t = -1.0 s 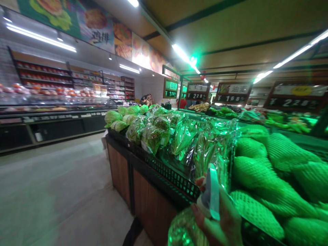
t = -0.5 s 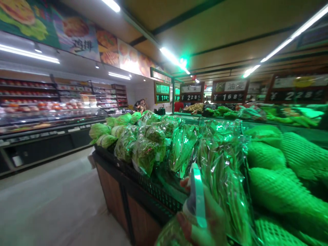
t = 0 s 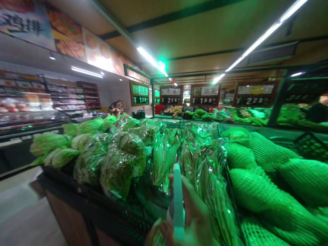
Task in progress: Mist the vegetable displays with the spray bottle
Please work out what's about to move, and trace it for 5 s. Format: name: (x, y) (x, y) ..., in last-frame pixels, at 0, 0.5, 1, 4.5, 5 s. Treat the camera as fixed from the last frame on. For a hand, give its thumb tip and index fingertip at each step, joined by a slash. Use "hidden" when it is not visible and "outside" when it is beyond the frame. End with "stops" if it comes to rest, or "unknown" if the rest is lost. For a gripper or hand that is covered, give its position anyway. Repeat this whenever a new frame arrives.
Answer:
clear spray bottle with white trigger head: (174, 219) (173, 198) (171, 205) hidden hidden
left hand: (171, 215)/(174, 210) (159, 198)/(171, 198) (165, 214)/(176, 207) (154, 220)/(163, 210) (154, 221)/(162, 209)
right hand: (162, 221)/(175, 175) (162, 183)/(177, 158) (161, 188)/(172, 165) unknown

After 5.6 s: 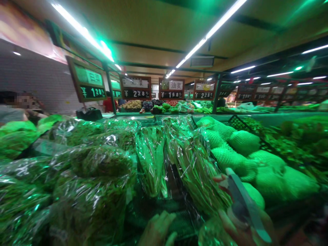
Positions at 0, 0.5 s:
clear spray bottle with white trigger head: (233, 219) (220, 220)
right hand: (220, 203)/(218, 185) (206, 205)/(202, 179)

